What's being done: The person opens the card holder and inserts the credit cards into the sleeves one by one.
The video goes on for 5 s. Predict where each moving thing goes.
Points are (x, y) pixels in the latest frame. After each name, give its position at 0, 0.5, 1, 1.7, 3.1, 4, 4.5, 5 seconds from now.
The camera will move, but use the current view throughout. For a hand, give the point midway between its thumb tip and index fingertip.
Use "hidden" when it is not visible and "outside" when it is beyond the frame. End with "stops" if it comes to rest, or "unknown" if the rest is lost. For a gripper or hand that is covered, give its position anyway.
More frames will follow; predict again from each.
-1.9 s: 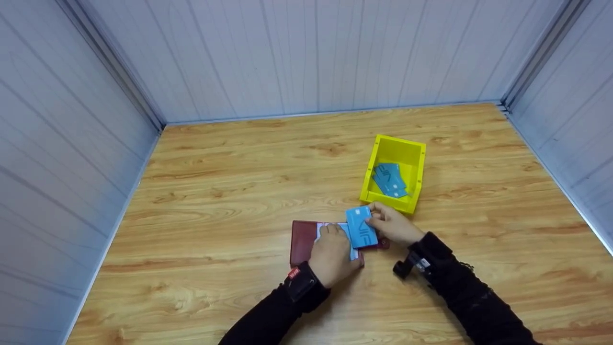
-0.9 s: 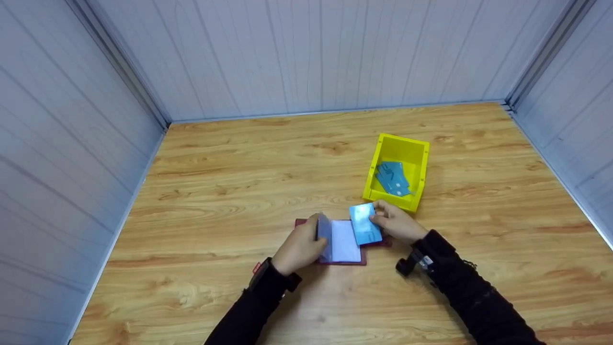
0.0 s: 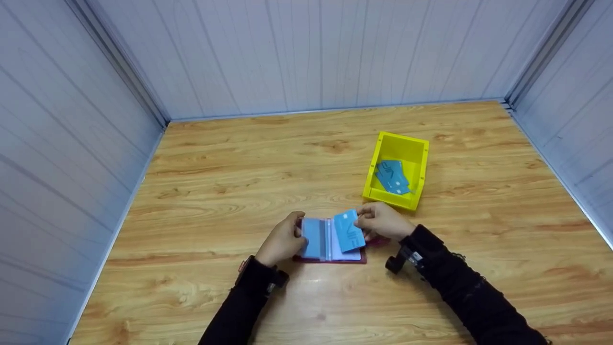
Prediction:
blue credit card: (350, 231) (336, 238) (330, 238) (317, 238) stops
left hand: (301, 224) (301, 226) (300, 226) (303, 227) (312, 233) (320, 242) stops
right hand: (351, 221) (339, 226) (335, 226) (327, 227) (339, 221) (383, 156) (385, 173) (387, 178)

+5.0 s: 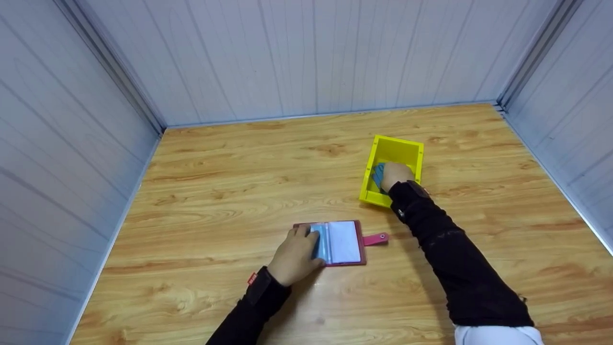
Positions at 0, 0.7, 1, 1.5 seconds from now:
blue credit card: hidden hidden (385, 177) (385, 158)
right hand: (383, 181) (386, 177) (389, 172) (387, 150)

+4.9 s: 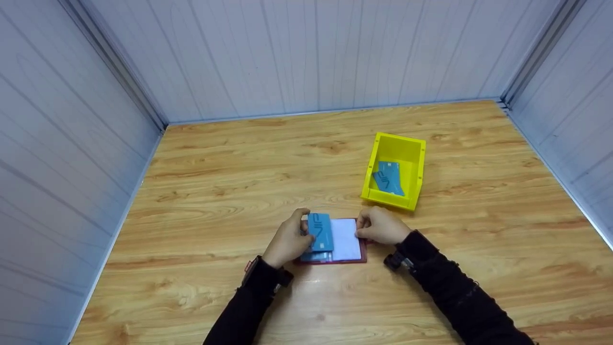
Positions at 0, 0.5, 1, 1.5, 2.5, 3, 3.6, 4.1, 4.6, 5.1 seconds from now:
blue credit card: (320, 233) (322, 234) (324, 237) (327, 240) (339, 240) stops
left hand: (308, 221) (309, 223) (312, 228) (316, 228) (329, 230) (330, 232) (322, 230) (318, 239) stops
right hand: (355, 232) (356, 232) (356, 232) (355, 233) (356, 234) (356, 234) (356, 233) (355, 233) (360, 203) (381, 165)

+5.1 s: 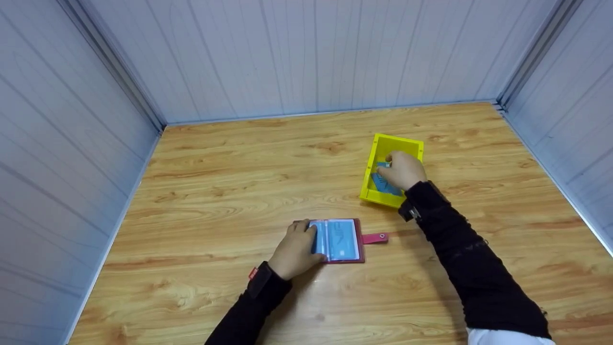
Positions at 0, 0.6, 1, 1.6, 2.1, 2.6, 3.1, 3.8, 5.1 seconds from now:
blue credit card: hidden hidden hidden hidden (386, 175) (381, 160) (355, 197) (359, 217) (360, 220)
right hand: (379, 166) (382, 183) (382, 185) (384, 183) (389, 166) (384, 149) (359, 186) (361, 208) (364, 211)

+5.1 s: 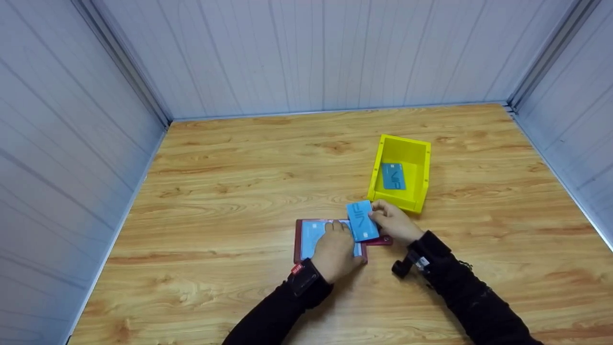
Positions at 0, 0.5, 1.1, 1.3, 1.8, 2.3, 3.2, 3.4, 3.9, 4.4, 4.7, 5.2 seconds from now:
blue credit card: (363, 220) (366, 221) (366, 221) (365, 221) (357, 225) (346, 236) (334, 239) (333, 237) (324, 239) (320, 239) stops
left hand: (352, 240) (350, 239) (331, 224) (318, 225) (302, 229) stops
right hand: (367, 212) (369, 211) (368, 212) (367, 212) (359, 214) (348, 224) (338, 228) (338, 229) (331, 230) stops

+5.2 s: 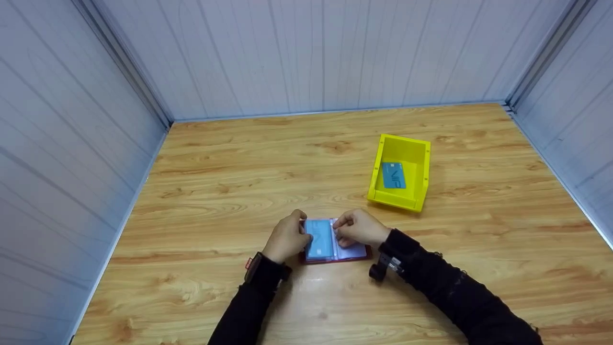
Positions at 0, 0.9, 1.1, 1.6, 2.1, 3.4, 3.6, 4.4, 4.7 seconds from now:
blue credit card: (394, 175) (394, 175) (394, 175) (394, 175) (389, 171) (386, 173) (386, 176) (394, 148) (373, 158)
left hand: (305, 227) (327, 239) stops
right hand: (333, 231) (357, 195) (370, 176) (386, 158) (389, 175) (387, 181) (388, 176) (396, 144) (378, 152)

